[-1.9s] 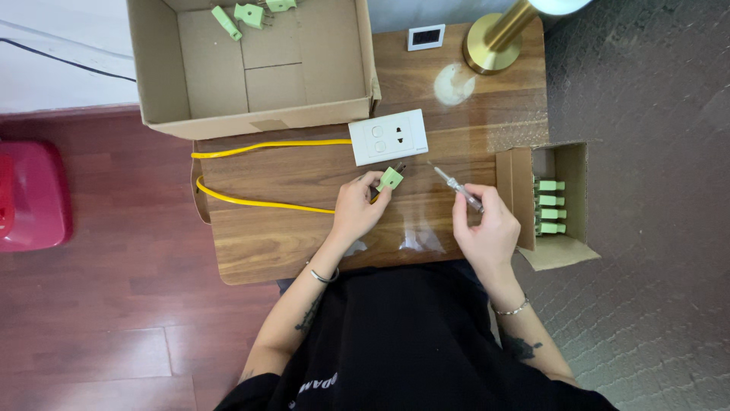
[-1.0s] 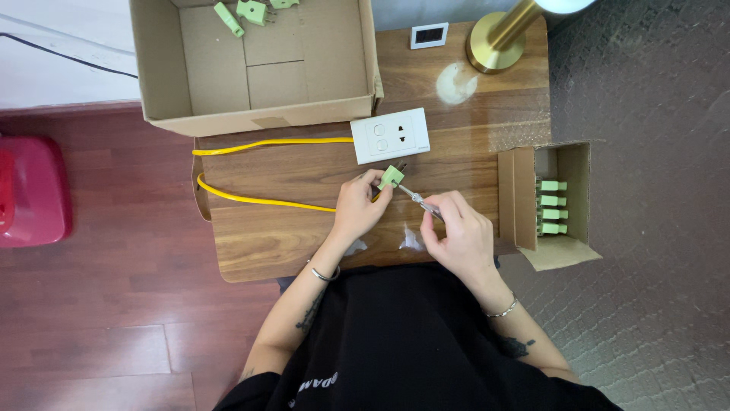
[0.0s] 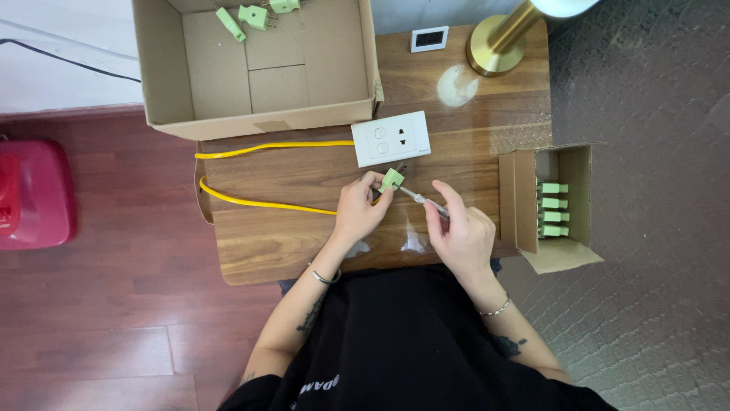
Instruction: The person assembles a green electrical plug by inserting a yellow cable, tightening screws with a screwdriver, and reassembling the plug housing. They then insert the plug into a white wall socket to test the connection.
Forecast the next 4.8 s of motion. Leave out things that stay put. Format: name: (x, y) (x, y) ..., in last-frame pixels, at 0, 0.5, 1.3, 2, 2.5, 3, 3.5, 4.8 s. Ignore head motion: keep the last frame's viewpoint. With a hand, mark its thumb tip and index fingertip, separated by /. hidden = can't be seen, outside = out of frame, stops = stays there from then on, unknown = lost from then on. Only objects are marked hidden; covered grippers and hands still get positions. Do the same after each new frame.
right hand: (432, 205)/(435, 186) (432, 212)/(432, 194) (426, 208)/(430, 190) (430, 211)/(435, 199) (426, 218)/(429, 206) (428, 207)/(443, 210) (432, 211)/(437, 206) (426, 208)/(436, 202)

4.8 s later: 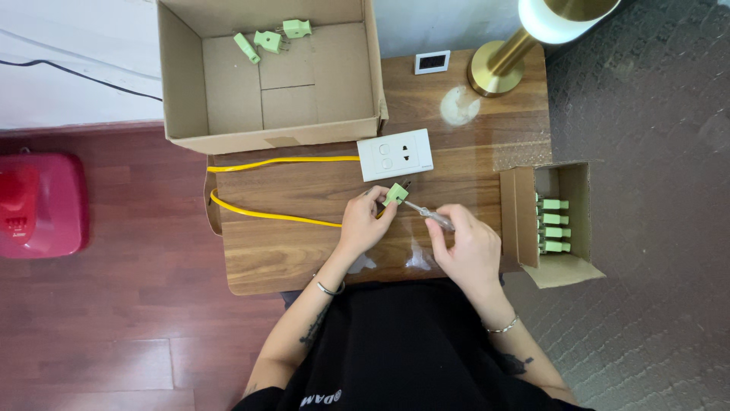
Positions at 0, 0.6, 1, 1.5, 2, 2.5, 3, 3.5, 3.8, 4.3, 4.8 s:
green electrical plug: (397, 194) (397, 195) (397, 195) (397, 195) (398, 196) (397, 196) (397, 195) (399, 199) (395, 200) (420, 163) (415, 148)
clear-handled screwdriver: (429, 213) (426, 215) (428, 215) (426, 216) (443, 210) (455, 172) (453, 170) (456, 177) stops
yellow cable: (266, 216) (266, 216) (266, 215) (267, 215) (266, 215) (265, 216) (265, 215) (266, 214) (265, 211) (274, 192) (273, 180)
left hand: (394, 206)/(392, 199) (395, 207)/(395, 197) (395, 206)/(395, 196) (394, 207)/(394, 197) (394, 207)/(394, 196) (394, 208)/(393, 199) (394, 208)/(393, 199) (393, 210)/(395, 199) (397, 207)/(398, 189) (405, 211)/(411, 205) (394, 173)/(371, 148)
right hand: (428, 221)/(438, 215) (430, 221)/(440, 220) (428, 226)/(432, 214) (427, 226)/(433, 224) (451, 217)/(455, 211) (456, 185)/(465, 191) (451, 187)/(462, 185) (422, 205)/(418, 198) (404, 201)/(395, 195) (416, 161)/(412, 156) (404, 154)/(409, 143)

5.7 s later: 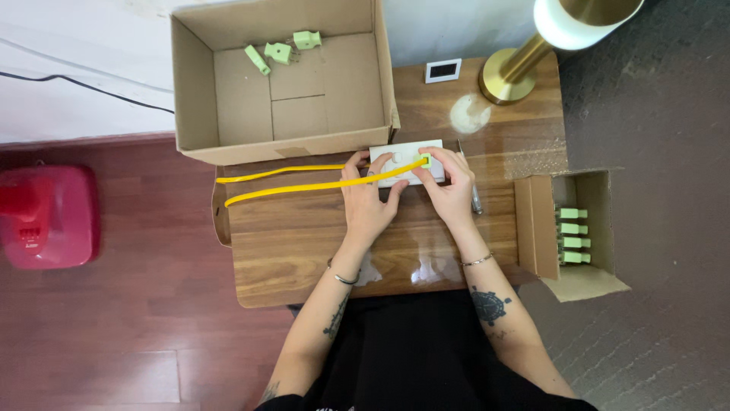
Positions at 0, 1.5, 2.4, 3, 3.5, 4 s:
left hand: (407, 181)/(389, 154) (401, 172)/(391, 153) (391, 170)/(386, 155) (414, 187)/(397, 152) stops

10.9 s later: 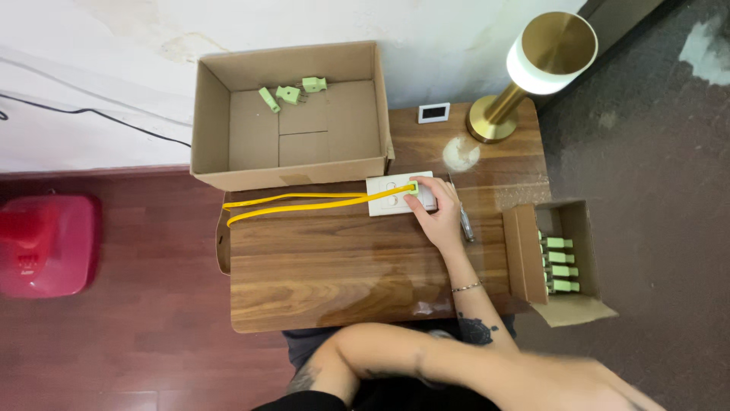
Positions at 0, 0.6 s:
left hand: outside (399, 214)/(385, 186)

